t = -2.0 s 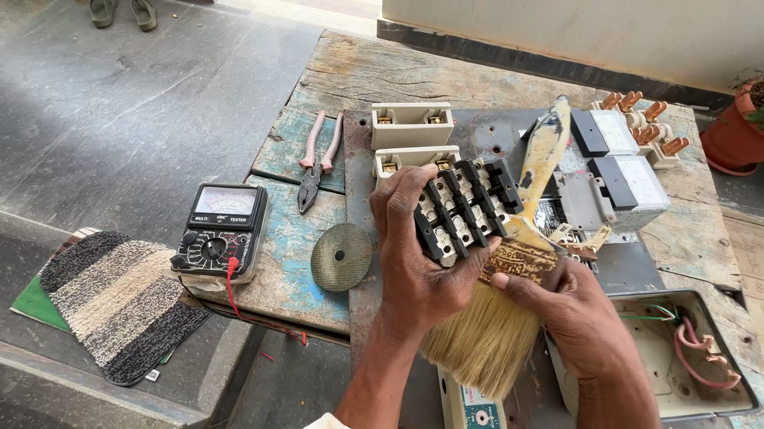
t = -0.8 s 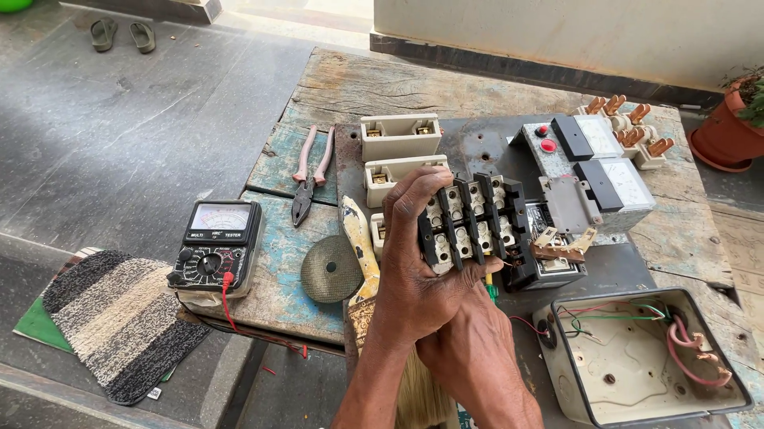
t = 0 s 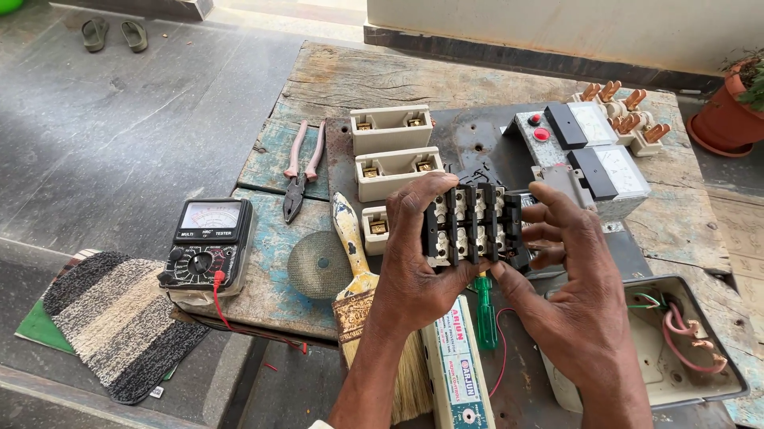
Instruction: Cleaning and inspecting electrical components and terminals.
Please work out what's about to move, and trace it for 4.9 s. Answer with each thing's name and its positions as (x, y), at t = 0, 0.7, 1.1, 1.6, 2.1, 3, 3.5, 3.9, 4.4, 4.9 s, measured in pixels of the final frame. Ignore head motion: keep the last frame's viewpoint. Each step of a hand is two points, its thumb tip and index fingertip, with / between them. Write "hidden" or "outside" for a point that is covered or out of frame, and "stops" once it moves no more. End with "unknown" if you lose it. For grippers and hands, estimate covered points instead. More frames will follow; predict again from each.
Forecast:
left hand: (498, 267)/(452, 183) (489, 278)/(459, 191) (490, 282)/(467, 196) (490, 283)/(463, 194) (489, 284)/(468, 196) (491, 288)/(469, 196) (493, 284)/(467, 188) stops
right hand: (495, 272)/(537, 187) (484, 268)/(496, 193) (491, 272)/(504, 207) (489, 271)/(500, 200) (490, 270)/(504, 208) (493, 275)/(509, 208) stops

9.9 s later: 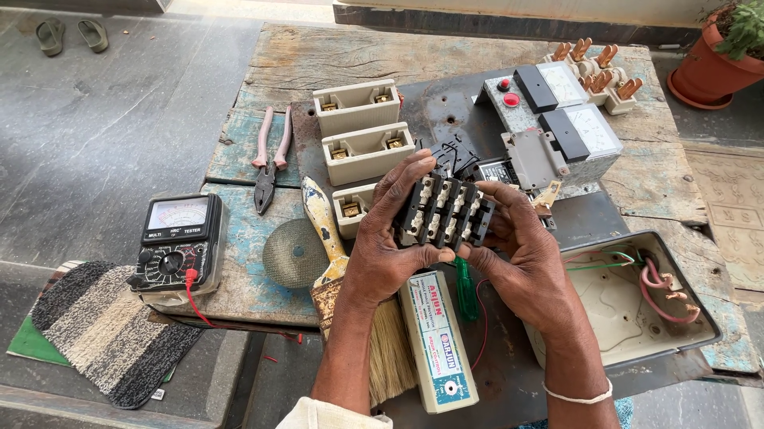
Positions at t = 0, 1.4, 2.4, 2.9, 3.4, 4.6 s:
black contactor housing with metal terminals: (445, 213) (445, 210) (446, 208) (443, 207) (399, 190) (446, 209)
left hand: (457, 271)/(430, 165) (461, 263)/(429, 163) (460, 261)/(426, 162) (455, 257)/(426, 166) (362, 209)/(367, 161) (414, 235)/(417, 170)
right hand: (459, 251)/(479, 186) (459, 247)/(479, 184) (460, 249)/(480, 182) (458, 252)/(480, 184) (589, 190)/(581, 177) (539, 220)/(565, 175)

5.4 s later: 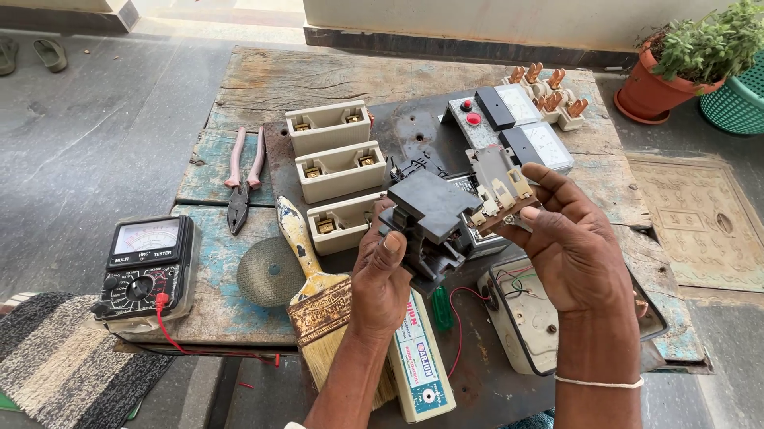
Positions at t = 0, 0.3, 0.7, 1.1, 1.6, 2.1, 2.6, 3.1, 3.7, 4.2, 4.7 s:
black contactor housing with metal terminals: (426, 218) (430, 222) (439, 230) (447, 229) (432, 226) (432, 226) (430, 224) (413, 226) (328, 227) (273, 239) (291, 224)
wide paintbrush with yellow handle: (322, 309) (322, 309) (322, 309) (322, 309) (322, 309) (322, 309) (322, 309) (322, 309) (250, 361) (267, 306) (318, 237)
brown contact plate with white plastic levers: (503, 206) (514, 211) (504, 209) (499, 208) (501, 202) (492, 215) (493, 218) (470, 224) stops
left hand: (388, 239)/(411, 202) (389, 223)/(424, 208) (416, 223)/(423, 185) (422, 228)/(425, 200) (398, 221)/(413, 188) (399, 220)/(414, 188) (398, 219)/(413, 193) (385, 214)/(391, 182) (287, 209)/(308, 198) (230, 214)/(247, 183) (265, 212)/(263, 183)
right hand: (531, 211)/(526, 170) (551, 206)/(523, 176) (542, 191)/(513, 170) (532, 188)/(517, 170) (539, 194)/(526, 181) (516, 210)/(512, 195) (508, 222)/(510, 200) (516, 221)/(536, 198) (307, 322)/(316, 277) (338, 269)/(370, 253) (414, 220)/(459, 184)

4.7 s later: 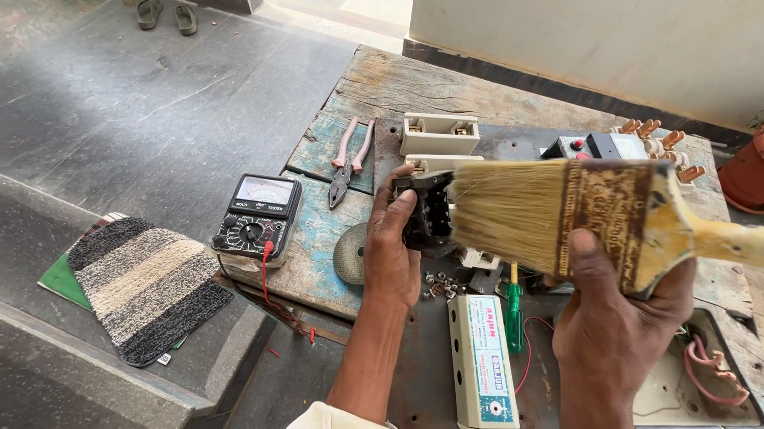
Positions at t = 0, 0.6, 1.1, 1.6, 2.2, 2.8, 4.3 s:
black contactor housing with metal terminals: (429, 213) (429, 224) (434, 223) (440, 221) (444, 218) (454, 222) (429, 223)
wide paintbrush with yellow handle: (609, 226) (527, 207) (525, 218) (617, 208) (578, 192) (562, 204) (545, 192)
left hand: (411, 196)/(411, 170) (417, 200)/(421, 175) (423, 204)/(418, 177) (426, 199)/(430, 176) (429, 202)/(429, 178) (440, 205)/(442, 177) (410, 195)/(423, 181)
right hand: (591, 238)/(647, 216) (514, 228)/(547, 189) (508, 236)/(547, 198) (619, 219)/(659, 205) (548, 208)/(621, 185) (541, 219)/(609, 188) (530, 225)/(560, 183)

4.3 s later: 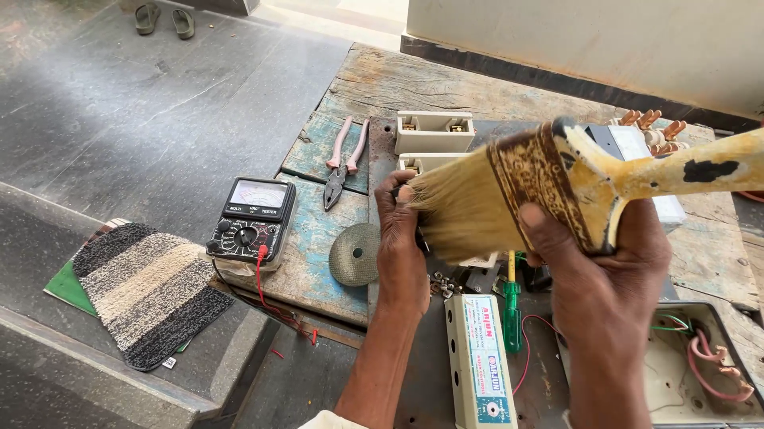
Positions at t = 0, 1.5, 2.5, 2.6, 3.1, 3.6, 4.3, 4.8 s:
black contactor housing with metal terminals: (421, 222) (436, 231) (431, 233) (414, 223) (414, 217) (425, 218) (417, 216) (429, 220)
wide paintbrush with yellow handle: (537, 188) (578, 186) (560, 190) (555, 224) (576, 233) (614, 204) (617, 213) (620, 190)
left hand: (401, 193)/(415, 179) (402, 194)/(455, 204) (407, 209)/(431, 200) (384, 205)/(414, 202) (384, 199)/(420, 199) (399, 195)/(423, 199) (395, 191)/(412, 195) (401, 198)/(419, 201)
right hand: (522, 222)/(553, 178) (560, 214)/(579, 161) (556, 201)/(604, 166) (564, 226)/(586, 191) (551, 254)/(582, 202) (594, 229)/(639, 183) (612, 227)/(681, 180) (581, 215)/(620, 201)

